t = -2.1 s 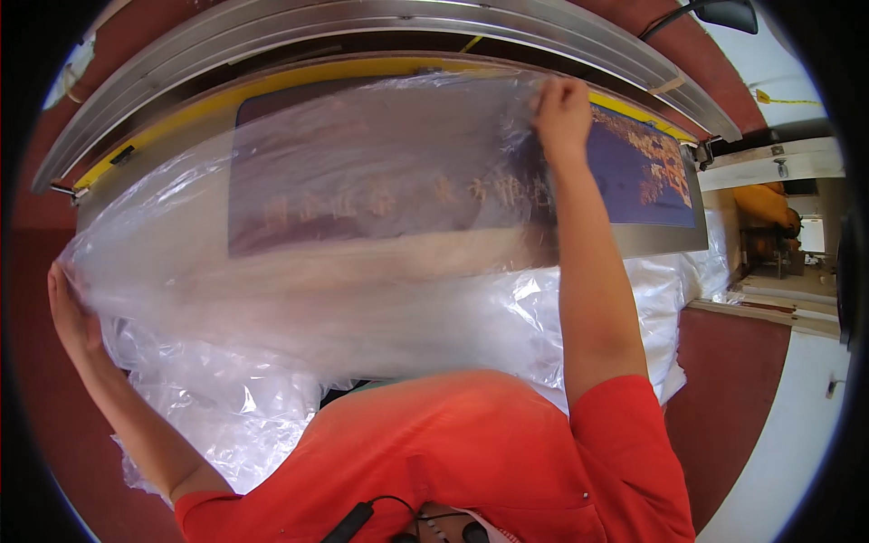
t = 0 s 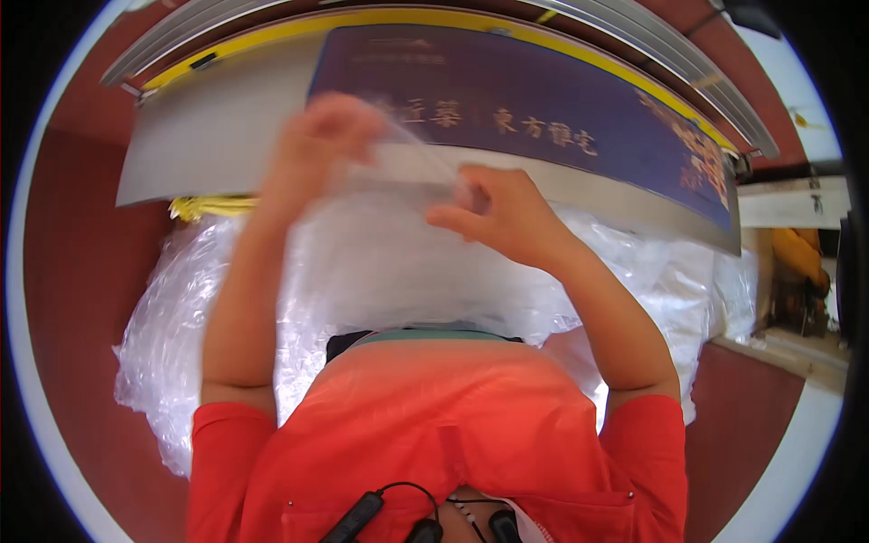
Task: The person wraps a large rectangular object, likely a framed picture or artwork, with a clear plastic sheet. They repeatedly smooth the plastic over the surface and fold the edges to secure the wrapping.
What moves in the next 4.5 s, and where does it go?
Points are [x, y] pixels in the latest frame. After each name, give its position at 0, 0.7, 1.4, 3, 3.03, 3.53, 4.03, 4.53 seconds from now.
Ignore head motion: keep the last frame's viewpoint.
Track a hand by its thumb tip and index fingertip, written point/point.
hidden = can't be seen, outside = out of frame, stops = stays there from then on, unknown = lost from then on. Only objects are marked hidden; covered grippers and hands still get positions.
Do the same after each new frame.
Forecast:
clear plastic sheet: [407, 244] [586, 204] [588, 176] [611, 255] [624, 263] [595, 238] [554, 215] [403, 191]
left hand: [364, 133]/[363, 128] [168, 92]/[162, 90] [175, 113]/[173, 110] [612, 256]/[663, 216] [631, 299]/[675, 261] [594, 55]/[592, 46] [316, 12]/[324, 20] [202, 130]/[194, 120]

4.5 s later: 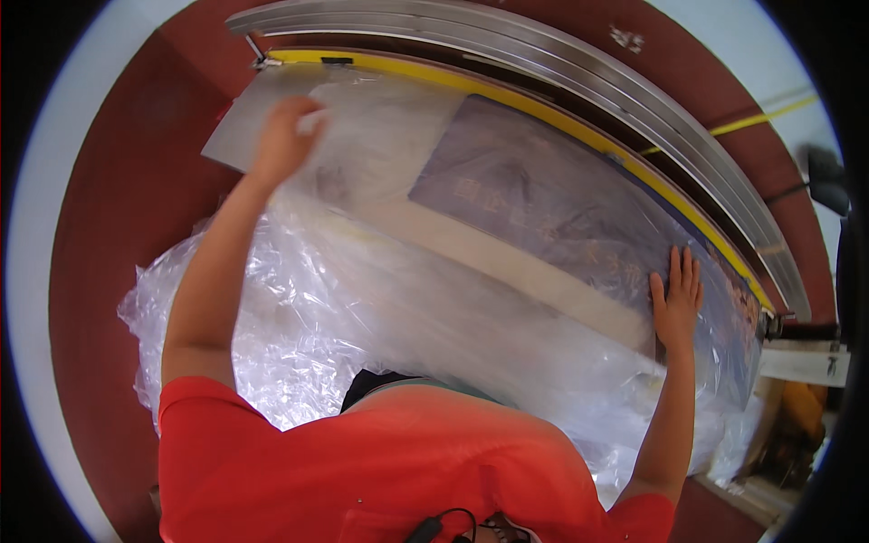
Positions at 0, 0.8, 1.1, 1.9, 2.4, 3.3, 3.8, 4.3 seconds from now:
clear plastic sheet: [475, 258] [437, 234] [466, 242] [522, 276] [529, 256] [523, 245] [527, 246] [570, 283]
left hand: [316, 124]/[311, 111] [316, 94]/[305, 104] [297, 106]/[291, 105] [231, 115]/[237, 112] [212, 105]/[226, 104] [308, 62]/[300, 73] [298, 53]/[300, 60] [622, 194]/[605, 191]
right hand: [657, 278]/[678, 251] [642, 271]/[660, 240] [606, 278]/[626, 237] [642, 263]/[663, 243] [696, 237]/[693, 242] [728, 238]/[718, 241] [688, 208]/[685, 215] [655, 211]/[653, 215]

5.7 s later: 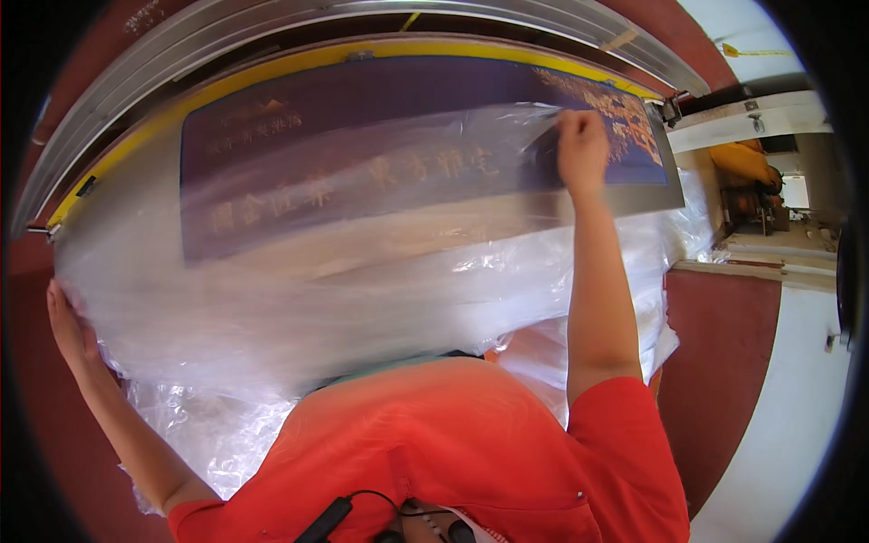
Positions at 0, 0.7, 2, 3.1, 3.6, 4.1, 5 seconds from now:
clear plastic sheet: [346, 251] [328, 203] [292, 244] [413, 253] [389, 313] [276, 332] [393, 238]
left hand: [57, 280]/[64, 274] [79, 189]/[82, 199] [67, 315]/[69, 330] [232, 142]/[224, 127] [301, 350]/[303, 367] unknown
right hand: [565, 114]/[571, 122] [547, 48]/[540, 59] [470, 320]/[465, 303] [377, 314]/[355, 306] [463, 211]/[471, 160] [310, 368]/[306, 385] [631, 164]/[644, 144]

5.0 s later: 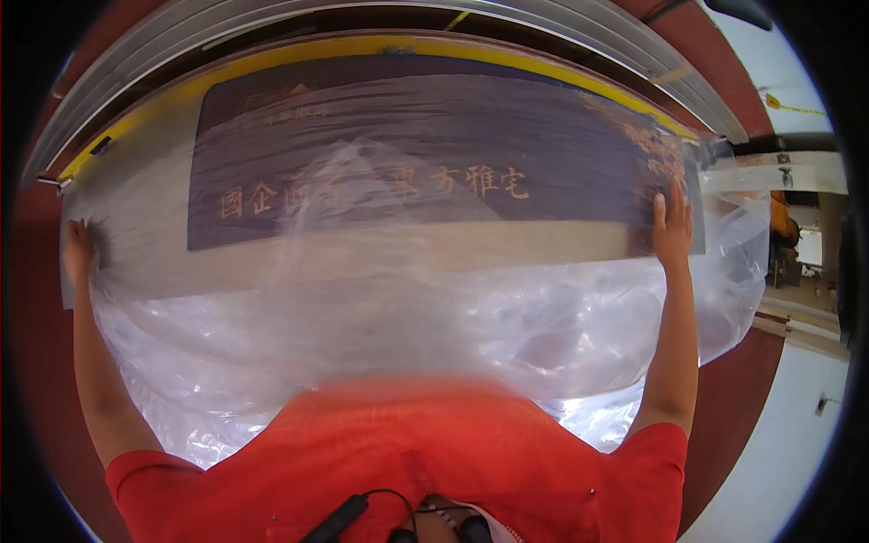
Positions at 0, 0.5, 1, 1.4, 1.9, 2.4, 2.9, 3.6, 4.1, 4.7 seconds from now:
clear plastic sheet: [407, 244] [287, 286] [281, 284] [339, 340] [443, 339] [424, 266] [419, 250] [404, 210] [375, 192] [377, 203]
left hand: [82, 222]/[80, 226] [80, 228]/[82, 234] [87, 222]/[87, 227] [82, 217]/[82, 224] [86, 220]/[79, 225] [82, 230]/[79, 239] [61, 276]/[55, 263] [72, 178]/[70, 183] [73, 169]/[85, 169] [58, 181]/[64, 176]
right hand: [658, 199]/[673, 181] [402, 329]/[360, 292] [150, 413]/[171, 421] [690, 322]/[686, 306] [790, 313]/[789, 316] [662, 215]/[679, 201] [597, 142]/[603, 122] [651, 124]/[651, 130] [644, 99]/[639, 110] [614, 92]/[611, 95]

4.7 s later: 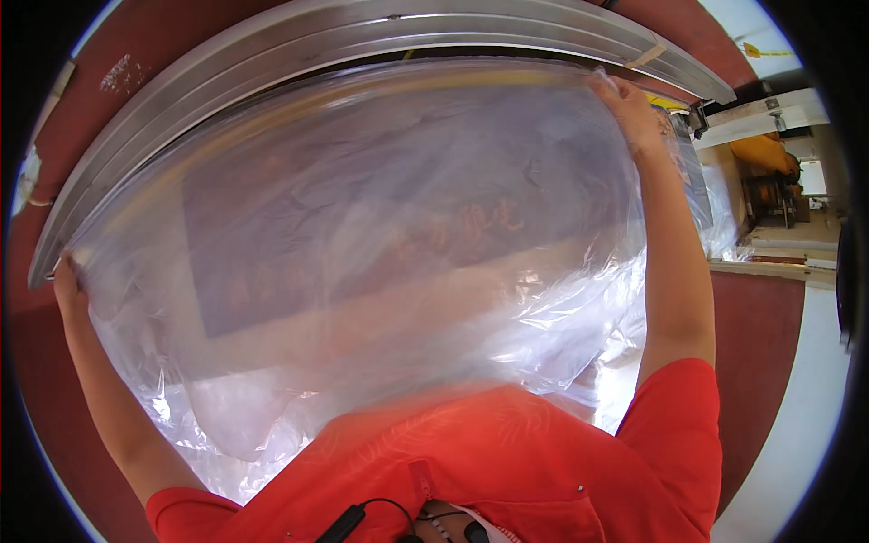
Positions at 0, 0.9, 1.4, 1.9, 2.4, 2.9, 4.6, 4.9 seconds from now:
clear plastic sheet: [373, 244] [437, 303] [416, 336] [398, 305] [295, 361] [290, 335] [412, 322] [406, 314]
left hand: [60, 266]/[65, 260] [222, 207]/[215, 220] [91, 343]/[84, 344] [98, 284]/[95, 286] [98, 280]/[96, 284] [100, 276]/[99, 280] [92, 299]/[92, 303] [93, 317]/[92, 321]
right hand: [590, 84]/[588, 85] [478, 201]/[494, 189] [682, 229]/[677, 224] [676, 184]/[683, 163] [503, 96]/[490, 65] [225, 474]/[216, 436] [576, 198]/[588, 151] [566, 206]/[587, 159]

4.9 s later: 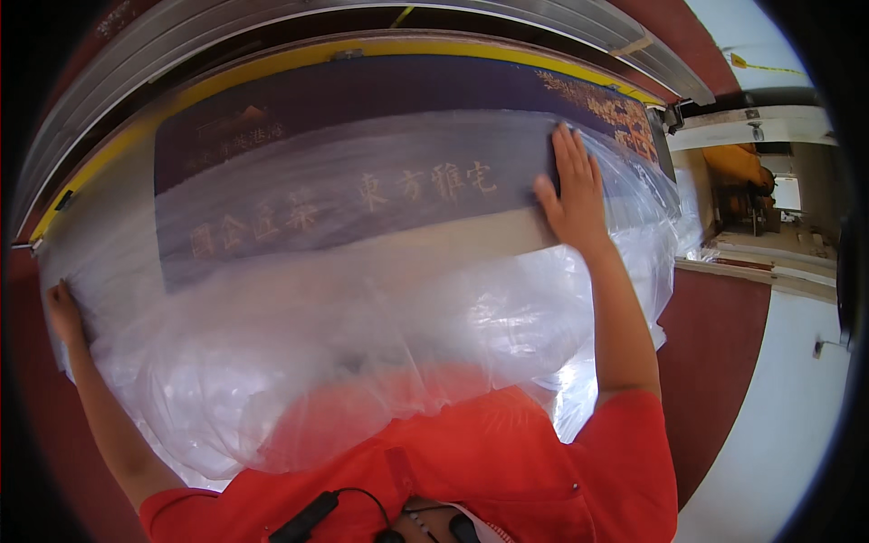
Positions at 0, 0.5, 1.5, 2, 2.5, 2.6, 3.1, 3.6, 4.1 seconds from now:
clear plastic sheet: [373, 278] [378, 292] [351, 219] [345, 226] [351, 257] [372, 258] [338, 334] [469, 236] [363, 258]
left hand: [61, 283]/[60, 288] [31, 365]/[37, 347] [51, 198]/[61, 201] [47, 192]/[57, 192] [122, 151]/[125, 153] [331, 79]/[314, 83] [87, 296]/[87, 301] [59, 241]/[56, 245] [64, 258]/[61, 263]
right hand: [540, 179]/[564, 136] [563, 125]/[569, 115] [599, 66]/[591, 79] [570, 65]/[569, 73] [463, 93]/[465, 100] [464, 91]/[467, 97] [433, 279]/[435, 266] [771, 220]/[776, 211] [613, 151]/[620, 126]

